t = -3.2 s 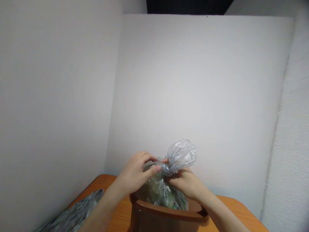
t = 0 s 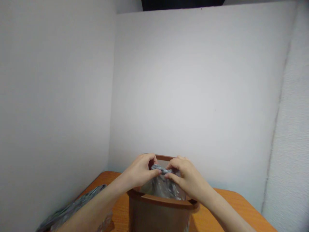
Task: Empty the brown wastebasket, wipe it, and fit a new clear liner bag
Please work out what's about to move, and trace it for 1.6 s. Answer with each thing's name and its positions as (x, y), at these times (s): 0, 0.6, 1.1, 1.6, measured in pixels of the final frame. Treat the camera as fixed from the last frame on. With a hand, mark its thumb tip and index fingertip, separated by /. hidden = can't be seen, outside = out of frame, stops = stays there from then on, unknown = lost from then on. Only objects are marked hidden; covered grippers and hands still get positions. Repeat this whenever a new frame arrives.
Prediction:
clear plastic bag filled with trash: (164, 186) (158, 179) (156, 189) (153, 199)
left hand: (158, 172)/(155, 170) (133, 156)/(127, 158) unknown
right hand: (167, 175)/(169, 175) (197, 169)/(193, 172) unknown

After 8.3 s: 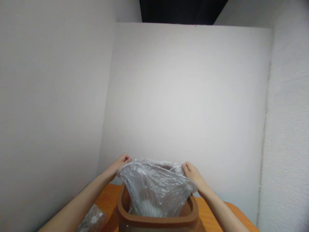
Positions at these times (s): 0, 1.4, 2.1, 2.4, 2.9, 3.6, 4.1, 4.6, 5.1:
clear plastic bag filled with trash: (155, 190) (154, 192) (158, 188) (153, 194) (151, 199) (151, 196) (149, 199) (149, 197) (153, 192)
left hand: (134, 161)/(129, 163) (113, 180)/(122, 172) (130, 143)/(142, 147) (153, 145)/(145, 156) (165, 179)/(167, 180) (161, 174)/(158, 179) (159, 170)/(151, 175) (155, 160)/(150, 167) (146, 142)/(145, 148)
right hand: (179, 165)/(184, 172) (203, 206)/(191, 190) (197, 161)/(183, 156) (168, 154)/(175, 163) (158, 164)/(152, 171) (162, 159)/(159, 170) (163, 183)/(156, 182) (162, 180)/(152, 181) (189, 176)/(172, 172)

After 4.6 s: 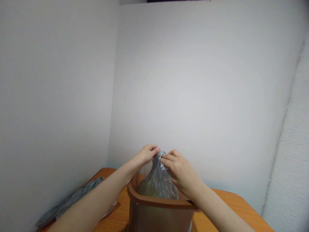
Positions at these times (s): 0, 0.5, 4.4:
clear plastic bag filled with trash: (158, 182) (162, 177) outside
brown wastebasket: (162, 205) (162, 205) outside
left hand: (162, 149)/(157, 155) (154, 132)/(152, 138) outside/(130, 227)
right hand: (169, 168)/(160, 168) (197, 165)/(181, 160) outside

